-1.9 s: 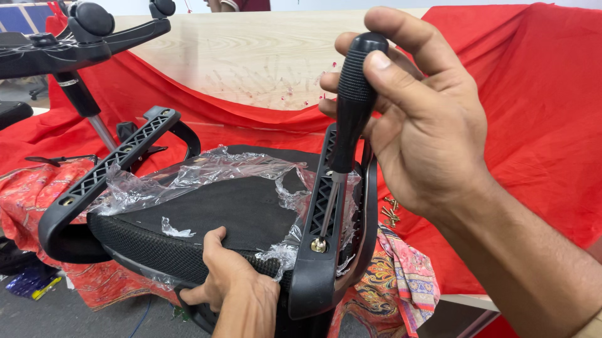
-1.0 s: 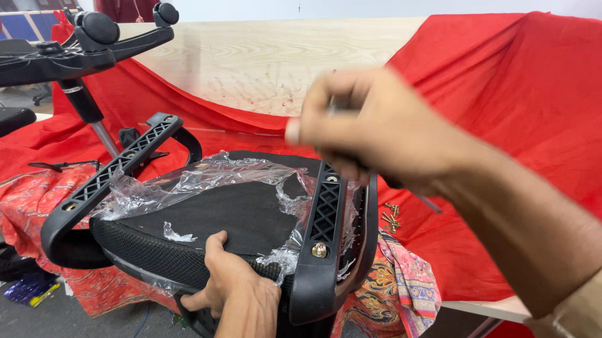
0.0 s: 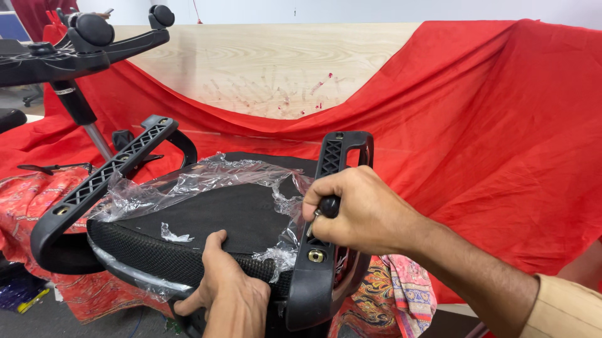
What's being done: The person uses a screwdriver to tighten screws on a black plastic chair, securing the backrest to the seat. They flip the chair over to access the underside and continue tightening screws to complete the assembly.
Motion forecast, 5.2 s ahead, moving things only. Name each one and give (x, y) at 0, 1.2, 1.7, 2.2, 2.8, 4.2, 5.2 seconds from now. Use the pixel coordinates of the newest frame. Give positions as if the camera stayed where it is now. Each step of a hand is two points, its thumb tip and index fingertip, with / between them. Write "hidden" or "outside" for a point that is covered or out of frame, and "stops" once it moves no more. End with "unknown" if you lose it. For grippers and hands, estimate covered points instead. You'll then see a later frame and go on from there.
black-handled screwdriver: (329, 206) (418, 271) (410, 264) (392, 265) (361, 304) (357, 293) (384, 293)
black chair backrest with armrests: (193, 315) (266, 311) (253, 309) (259, 302) (242, 298) (242, 287) (226, 290)
black seat cushion: (226, 214) (237, 206) (233, 204) (237, 205) (238, 207) (253, 194) (253, 194)
clear plastic wrap: (218, 177) (237, 172) (233, 168) (238, 167) (244, 170) (261, 169) (261, 169)
left hand: (226, 233)/(178, 310) (230, 233)/(193, 287) (223, 229)/(220, 256) (224, 236)/(234, 264) (231, 239)/(147, 214) (216, 202)/(209, 195) (122, 207)/(110, 199)
right hand: (320, 224)/(315, 217) (398, 223)/(400, 225) (390, 218)/(390, 220) (334, 184)/(332, 212) (330, 219)/(328, 231) (329, 210)/(326, 221) (334, 208)/(336, 215)

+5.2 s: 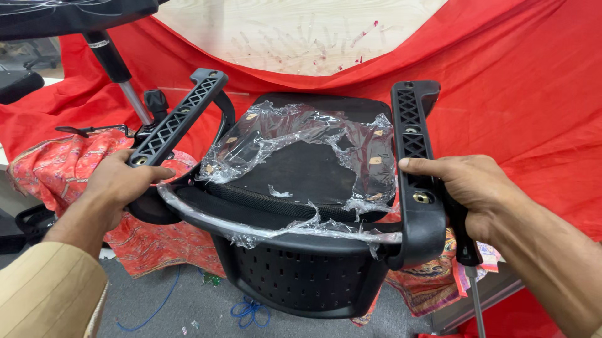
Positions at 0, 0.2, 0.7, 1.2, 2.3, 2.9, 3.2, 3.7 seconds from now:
black-handled screwdriver: (468, 252) (464, 250) (476, 256) (485, 249) (464, 225) (453, 283) (345, 287) (349, 235)
black chair backrest with armrests: (296, 252) (287, 247) (264, 276) (248, 260) (308, 265) (292, 230) (288, 213) (254, 165)
left hand: (171, 173)/(156, 165) (162, 174)/(152, 166) (69, 208)/(59, 209) (66, 163)/(43, 153) (301, 285)/(316, 213) (265, 204)/(279, 190) (255, 174)/(265, 148) (179, 96)/(142, 55)
right hand: (407, 167)/(405, 175) (406, 163)/(405, 171) (419, 140)/(410, 152) (429, 143)/(420, 152) (418, 131)/(407, 141) (447, 175)/(443, 185) (343, 201)/(360, 196) (328, 146)/(346, 127)

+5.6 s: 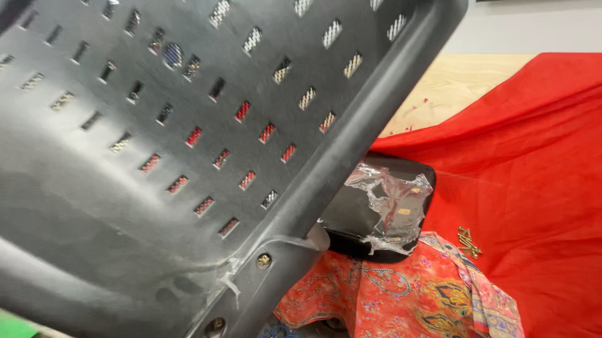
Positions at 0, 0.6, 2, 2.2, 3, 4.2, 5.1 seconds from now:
black-handled screwdriver: hidden hidden hidden (327, 236) (323, 233) (313, 229) (328, 212)
black chair backrest with armrests: (179, 131) (179, 93) (317, 130) (310, 127) (320, 131) (312, 126) (292, 117)
left hand: (44, 159)/(40, 148) (60, 134)/(59, 123) (275, 167)/(294, 182) (272, 164)/(297, 177) (262, 186)/(254, 200) (249, 150)/(239, 144) (288, 173)/(290, 170)
right hand: (403, 1)/outside outside unknown

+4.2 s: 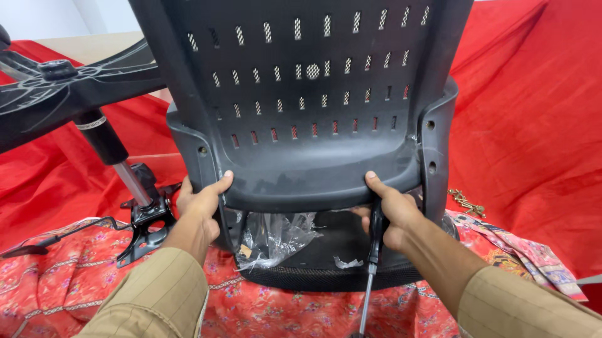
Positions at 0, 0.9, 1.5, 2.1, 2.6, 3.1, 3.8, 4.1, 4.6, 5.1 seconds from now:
black-handled screwdriver: (374, 253) (414, 236) (406, 184) (423, 194) (446, 176) (451, 175) (441, 179) (411, 194) (333, 197) (326, 184)
black chair backrest with armrests: (312, 113) (308, 111) (313, 104) (313, 104) (313, 104) (313, 104) (313, 104) (313, 104) (313, 104) (328, 110)
clear plastic wrap: (277, 237) (277, 237) (277, 237) (277, 237) (277, 237) (277, 237) (277, 237) (277, 237) (277, 237) (273, 222)
left hand: (231, 176)/(204, 168) (327, 197)/(319, 189) (348, 180)/(343, 186) (416, 151)/(396, 146) (412, 135)/(400, 124) (427, 150)/(407, 141) (408, 167)/(400, 151) (371, 184)/(368, 180) (291, 247)/(283, 214) (270, 235)/(269, 234)
right hand: (371, 172)/(365, 191) (417, 157)/(417, 170) (462, 149)/(446, 151) (431, 199)/(419, 210) (449, 179)/(441, 205) (461, 174)/(446, 181) (438, 179)/(433, 191) (392, 205)/(395, 205) (318, 211)/(309, 195) (305, 193)/(301, 178)

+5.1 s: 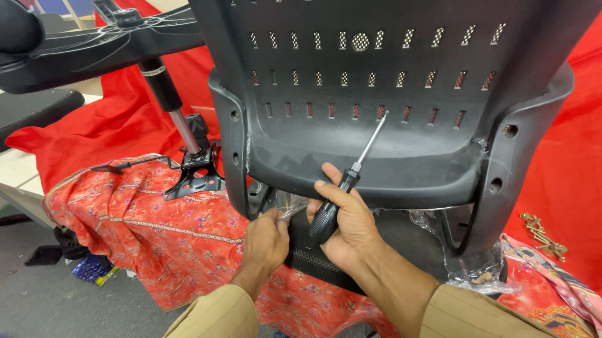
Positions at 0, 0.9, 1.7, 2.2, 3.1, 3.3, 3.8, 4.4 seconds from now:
black-handled screwdriver: (348, 180) (341, 174) (314, 227) (313, 219) (311, 225) (312, 223) (309, 216) hidden
clear plastic wrap: (287, 207) (282, 206) (308, 206) (295, 206) (282, 230) (277, 223) (284, 207) (304, 213)
left hand: (282, 219)/(283, 217) (276, 218)/(276, 214) (288, 211)/(285, 206) (294, 212)/(291, 204) (285, 229)/(281, 222) (291, 235)/(269, 216) (283, 209)/(289, 214) (289, 211)/(287, 214)
right hand: (319, 185)/(324, 167) (317, 180)/(320, 162) (307, 244)/(304, 226) (305, 249)/(313, 210) (302, 261)/(316, 215) (303, 263)/(313, 214) (302, 266)/(307, 213) (302, 269)/(315, 228)

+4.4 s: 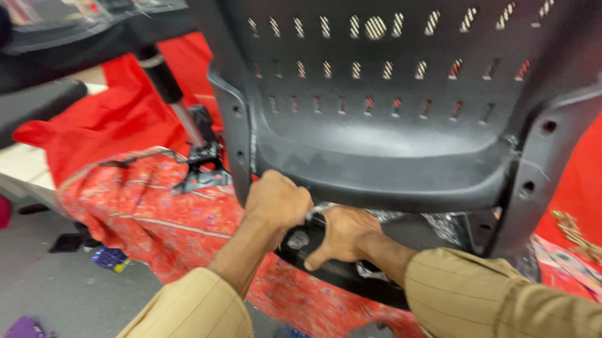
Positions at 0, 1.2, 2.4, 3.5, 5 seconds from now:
black-handled screwdriver: hidden (343, 247) (434, 218) (548, 174) (508, 231)
clear plastic wrap: (315, 211) (348, 289) (388, 251) (443, 259) (415, 259)
left hand: (298, 207)/(296, 211) (321, 242)/(331, 222) (374, 202)/(383, 212) (440, 236)/(444, 221) (426, 230)/(446, 247)
right hand: (311, 269)/(325, 225) (332, 265)/(334, 265) (437, 238)/(434, 208) (483, 186)/(505, 201) (455, 256)/(525, 198)

